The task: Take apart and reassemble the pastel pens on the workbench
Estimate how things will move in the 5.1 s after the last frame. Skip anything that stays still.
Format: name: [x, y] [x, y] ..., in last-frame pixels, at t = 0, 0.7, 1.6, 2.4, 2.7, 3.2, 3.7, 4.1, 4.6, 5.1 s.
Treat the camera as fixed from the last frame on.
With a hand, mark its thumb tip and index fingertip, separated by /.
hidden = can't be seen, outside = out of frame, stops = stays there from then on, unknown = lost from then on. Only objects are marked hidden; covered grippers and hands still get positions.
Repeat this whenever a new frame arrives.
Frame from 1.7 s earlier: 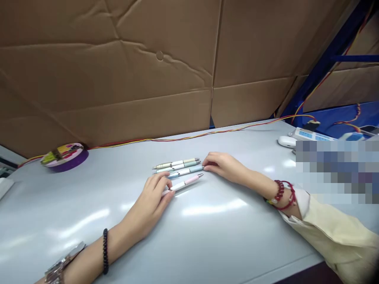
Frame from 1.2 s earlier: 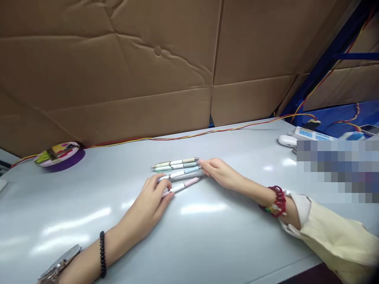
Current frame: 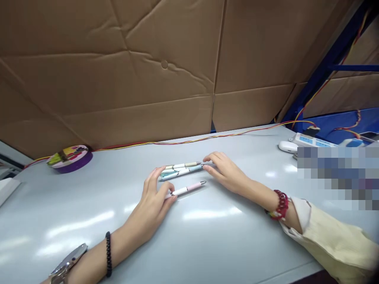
pink pen: [184, 190] [180, 207] [179, 208] [180, 207] [182, 207] [183, 207] [182, 214] [182, 213] [181, 211] [178, 202]
blue pen: [183, 172] [184, 179] stops
silver cone tip of pink pen: [204, 182] hidden hidden hidden [202, 196] [205, 195] [205, 203] [215, 179] [216, 185] [217, 190]
left hand: [172, 194]/[174, 195] [183, 209]/[180, 212] [181, 202]/[185, 213] [180, 202]/[184, 210] [181, 205]/[184, 210] [180, 204]/[184, 211] [182, 220]/[200, 206] [178, 217]/[198, 209] [178, 217]/[191, 202] [179, 203]/[182, 202]
right hand: [205, 166]/[205, 168] [196, 195]/[203, 204] [197, 195]/[199, 200] [199, 196]/[198, 201] [203, 198]/[201, 198] [205, 197]/[204, 198] [206, 208]/[203, 205] [214, 185]/[221, 194] [211, 185]/[225, 189] [208, 177]/[207, 176]

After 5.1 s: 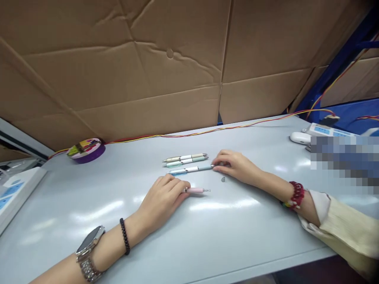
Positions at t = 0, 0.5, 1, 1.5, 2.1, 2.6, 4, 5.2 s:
pink pen: [185, 190] [181, 178] [175, 174] stops
blue pen: [191, 170] [224, 136] [185, 239] [188, 221] [189, 221] [189, 219] [180, 223] [170, 186]
silver cone tip of blue pen: [213, 166] [213, 182] [213, 211] [210, 213] [208, 211] [209, 209] [207, 200] hidden
left hand: [187, 191]/[190, 190] [180, 179]/[181, 180] [201, 215]/[200, 209] [207, 219]/[192, 235] [207, 221]/[201, 229] [205, 214]/[199, 233] [202, 206]/[202, 207] [183, 184]/[186, 182]
right hand: [214, 167]/[213, 166] [250, 131]/[259, 148] [213, 202]/[230, 216] [207, 227]/[208, 217] [205, 215]/[212, 221] [208, 227]/[202, 209] [214, 195]/[213, 201] [207, 159]/[207, 161]

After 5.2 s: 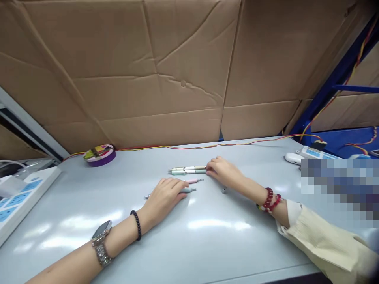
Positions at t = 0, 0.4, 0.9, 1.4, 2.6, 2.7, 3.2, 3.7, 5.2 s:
blue pen: [175, 192] [171, 186] stops
mint green pen: [189, 172] [198, 188] [189, 210] [191, 213] [191, 212] [191, 212] [193, 213] hidden [173, 193]
cream yellow pen: [189, 168] [189, 168] [189, 168] [189, 168] [189, 168] [189, 168] [189, 168] [189, 168] [190, 219]
silver cone tip of green pen: hidden hidden hidden [211, 203] [209, 200] [210, 199] [216, 189] hidden [228, 177]
silver cone tip of yellow pen: [208, 171] [208, 171] [208, 171] [208, 171] [208, 171] [208, 171] [208, 171] [208, 171] [209, 213]
left hand: [186, 192]/[188, 190] [191, 203]/[193, 207] [201, 213]/[195, 223] [198, 203]/[198, 226] [197, 201]/[197, 224] [198, 200]/[199, 219] [195, 207]/[208, 207] [183, 193]/[193, 190] [204, 222]/[196, 224]
right hand: [208, 171]/[208, 173] [225, 166]/[236, 184] [209, 205]/[216, 213] [208, 203]/[213, 208] [213, 200]/[209, 201] [214, 199]/[210, 201] [219, 187]/[219, 192] [226, 176]/[240, 184] [210, 219]/[210, 216]

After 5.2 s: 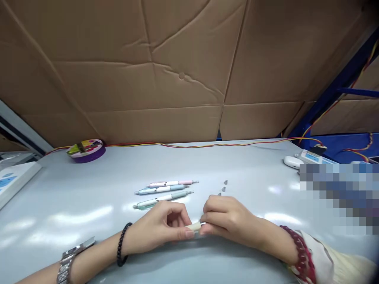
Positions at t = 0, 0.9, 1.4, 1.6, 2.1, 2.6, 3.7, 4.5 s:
cream yellow pen: [181, 232] [177, 228] [172, 236] [173, 235] [174, 226] [174, 229] [175, 225] [174, 221]
silver cone tip of yellow pen: [203, 224] [202, 216] [203, 214] [202, 216] [200, 210] [200, 214] [202, 209] hidden
left hand: [196, 233]/[188, 234] [196, 222]/[188, 230] [194, 219]/[187, 236] [194, 216]/[190, 236] [192, 214]/[194, 220] [191, 211]/[192, 228] [192, 219]/[190, 221] [186, 221]/[194, 217]
right hand: [203, 230]/[204, 225] [201, 220]/[206, 221] [201, 229]/[200, 215] [202, 213]/[207, 224] [204, 210]/[201, 213] [201, 217]/[204, 221] [204, 210]/[199, 208] [231, 171]/[242, 184]

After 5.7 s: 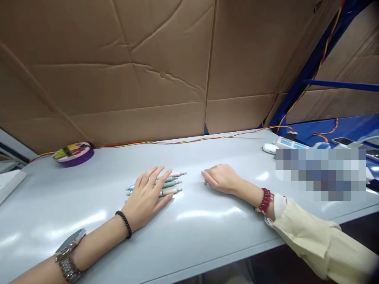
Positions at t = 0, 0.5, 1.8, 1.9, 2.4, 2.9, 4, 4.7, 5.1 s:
cream yellow pen: [160, 193] [156, 195] [167, 212] [164, 210] [169, 232] [172, 246] [184, 246] [188, 249] [188, 250]
silver cone tip of yellow pen: hidden hidden hidden hidden hidden hidden [207, 234] [208, 241] [209, 243]
left hand: [171, 192]/[171, 172] [168, 198]/[177, 191] [175, 203]/[179, 208] [175, 200]/[177, 207] [183, 233]/[181, 234] [182, 243]/[182, 240] [192, 250]/[191, 242] [195, 252]/[195, 246] [196, 253]/[195, 247]
right hand: [203, 172]/[212, 183] [197, 186]/[201, 174] [210, 186]/[209, 184] [211, 186]/[209, 187] [225, 189]/[222, 187] [213, 225]/[207, 225] [210, 236]/[204, 237] [205, 253]/[200, 240] [206, 256]/[208, 246]

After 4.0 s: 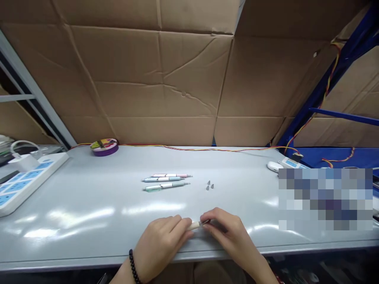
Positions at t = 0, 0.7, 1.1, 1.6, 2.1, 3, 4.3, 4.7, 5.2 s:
cream yellow pen: [185, 228] [188, 231] [188, 232] [184, 229] [185, 225] [176, 211] [180, 199] [176, 203] [173, 204]
silver cone tip of yellow pen: [205, 222] [205, 230] [205, 231] [205, 230] [214, 221] [209, 220] [196, 189] [198, 204] [197, 206]
left hand: [192, 230]/[191, 227] [194, 232]/[194, 231] [194, 234]/[194, 231] [192, 232]/[193, 227] [185, 224]/[187, 226] [148, 197]/[151, 200] [163, 210]/[171, 207] [162, 205]/[167, 200] [163, 208]/[162, 193]
right hand: [207, 225]/[202, 225] [201, 236]/[199, 228] [202, 236]/[205, 233] [202, 233]/[214, 243] [211, 227]/[203, 215] [211, 230]/[205, 219] [209, 210]/[202, 208] [200, 178]/[194, 177] [191, 175]/[190, 175]

